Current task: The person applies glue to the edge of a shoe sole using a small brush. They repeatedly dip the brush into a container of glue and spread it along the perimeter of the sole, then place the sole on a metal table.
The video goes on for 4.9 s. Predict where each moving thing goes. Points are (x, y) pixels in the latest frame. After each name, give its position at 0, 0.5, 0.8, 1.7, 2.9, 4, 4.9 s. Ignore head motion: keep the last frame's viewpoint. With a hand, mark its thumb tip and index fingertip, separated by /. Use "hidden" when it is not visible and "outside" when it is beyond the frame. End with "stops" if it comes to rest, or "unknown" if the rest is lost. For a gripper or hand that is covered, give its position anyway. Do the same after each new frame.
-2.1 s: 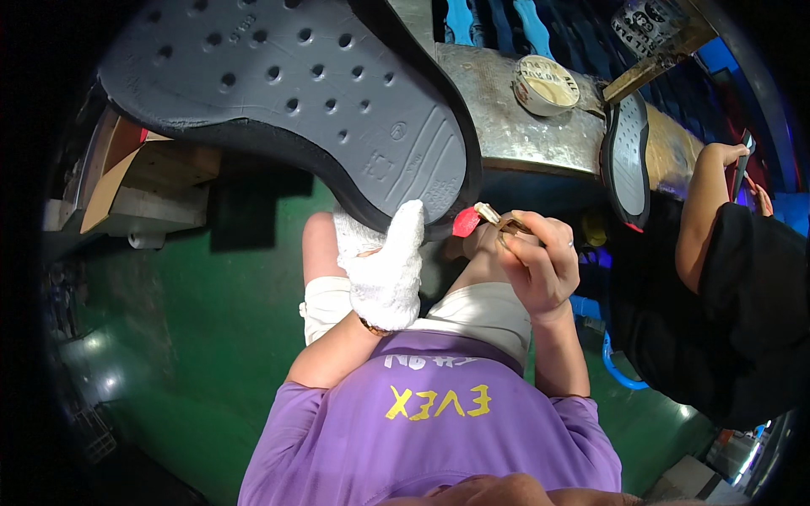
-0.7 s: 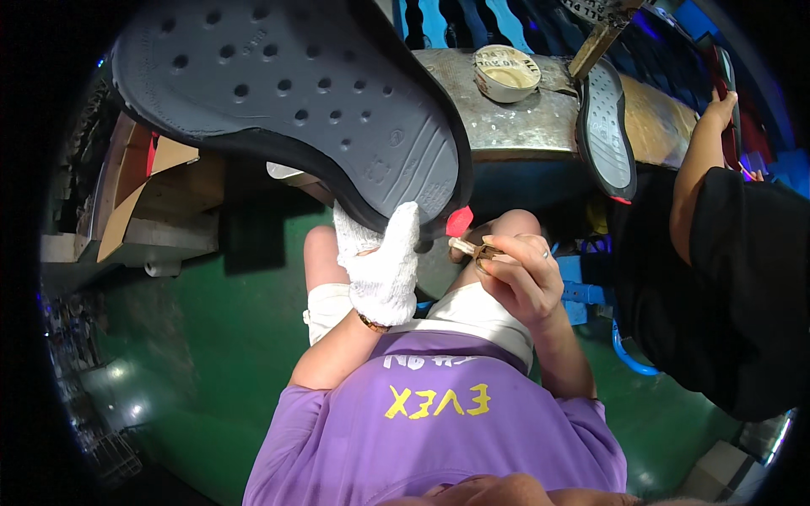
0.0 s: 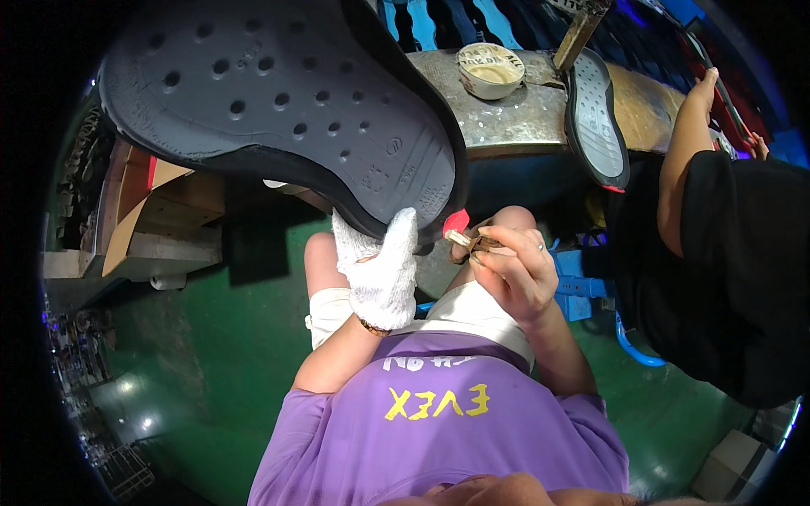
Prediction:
small glue brush: (473, 244) (467, 253) (470, 250) (474, 245) (499, 66) (503, 103) (384, 192)
gray and black shoe sole with red tab: (304, 116) (301, 111) (462, 100) (625, 105) (625, 105) (625, 105) hidden
gray and black shoe sole with red tab: hidden hidden hidden hidden (292, 61) (249, 81) (267, 113)
left hand: (406, 230)/(400, 210) (408, 234)/(386, 204) (461, 200)/(431, 163) (536, 121)/(550, 95) (272, 99)/(258, 96) (279, 139)/(247, 132) (318, 196)/(282, 184)
right hand: (476, 260)/(486, 256) (469, 269)/(478, 263) (493, 248)/(497, 242) (477, 246)/(484, 249) (494, 68)/(502, 67) (513, 102)/(525, 104) (387, 206)/(395, 199)

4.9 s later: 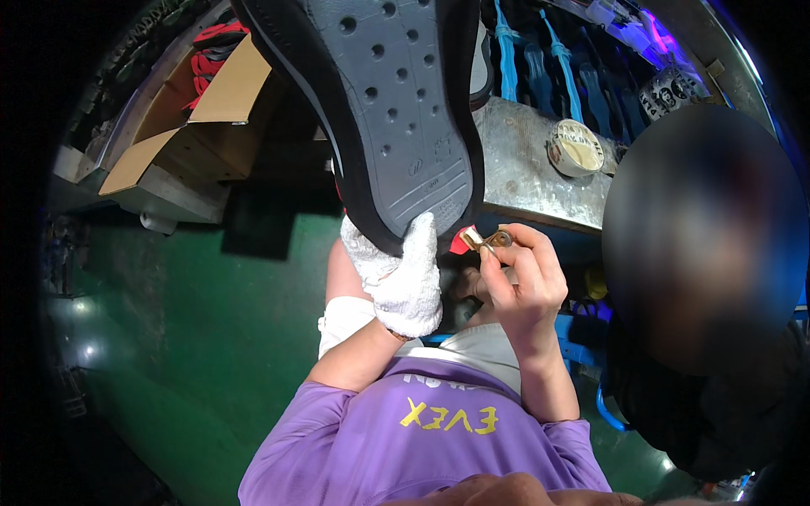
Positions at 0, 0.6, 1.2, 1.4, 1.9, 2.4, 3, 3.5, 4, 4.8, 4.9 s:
small glue brush: (489, 240) (498, 241) (484, 267) (485, 258) (503, 249) (486, 274) (493, 262) (484, 273) (502, 260) (495, 286) (494, 288)
gray and black shoe sole with red tab: (392, 108) (392, 109) (393, 109) (389, 108) (396, 109) (396, 110) (417, 118) (414, 117) (425, 120) (594, 249) (619, 263)
left hand: (423, 219)/(381, 189) (440, 225)/(407, 188) (424, 216)/(393, 186) (422, 218)/(388, 184) (424, 219)/(394, 187) (422, 219)/(394, 188) (437, 230)/(385, 185) (429, 222)/(397, 193) (431, 234)/(372, 196) (530, 280)/(523, 238) (575, 283)/(570, 249)
right hand: (485, 254)/(499, 252) (498, 253)/(509, 252) (478, 284)/(492, 278) (484, 271)/(495, 269) (505, 260)/(518, 261) (477, 289)/(495, 286) (488, 280)/(502, 275) (481, 290)/(496, 286) (499, 277)/(513, 275) (514, 294)/(529, 278) (507, 293)/(525, 275)

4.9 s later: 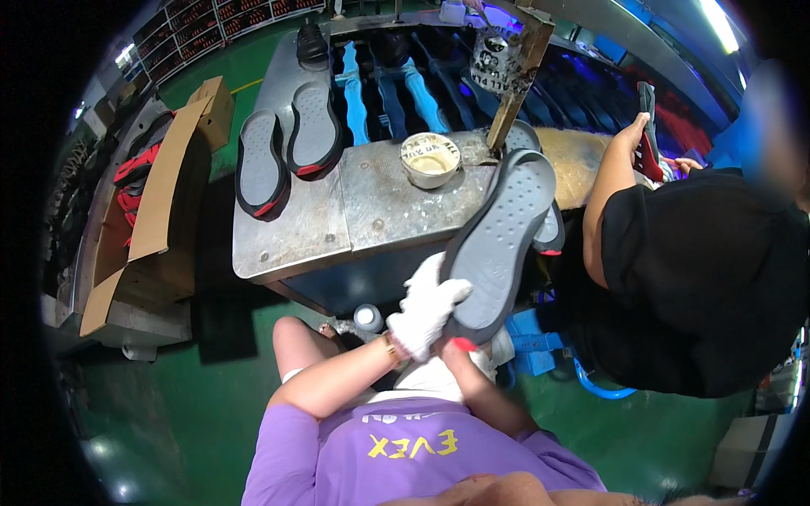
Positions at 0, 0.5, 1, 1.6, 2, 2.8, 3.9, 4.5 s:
small glue brush: (409, 321) (423, 326) (411, 322) (445, 203) (427, 161) (439, 189) (362, 283) (369, 283)
gray and black shoe sole with red tab: (501, 247) (538, 185) (532, 184) stops
gray and black shoe sole with red tab: (314, 129) (314, 129) (302, 138) (326, 220) (335, 240) (253, 207) (223, 228) (227, 227)
left hand: (467, 287)/(456, 256) (521, 212)/(507, 185) (310, 190)/(308, 183) (313, 278)/(311, 267) (307, 288)/(311, 278) (309, 273)/(287, 249) (356, 298)/(338, 268) (351, 296)/(332, 270)
right hand: (433, 319)/(443, 295) (423, 321)/(429, 320) (416, 317)/(419, 318) (456, 207)/(460, 207) (428, 165)/(436, 161) (446, 197)/(454, 194) (369, 293)/(373, 292) (375, 296)/(378, 293)

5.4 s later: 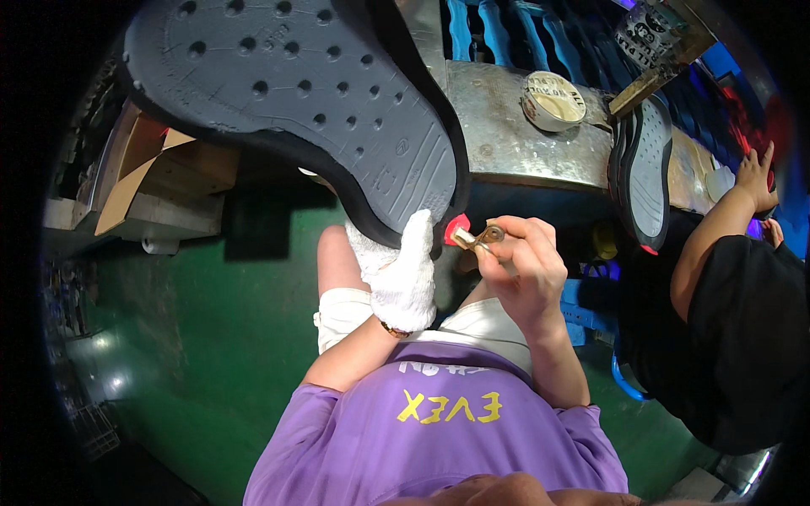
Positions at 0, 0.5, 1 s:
small glue brush: (477, 239) (491, 226) (484, 251)
left hand: (425, 215)/(385, 189) (453, 224)/(430, 194) (412, 211)/(397, 188)
right hand: (484, 250)/(495, 248) (496, 237)/(504, 241) (482, 266)/(500, 263)

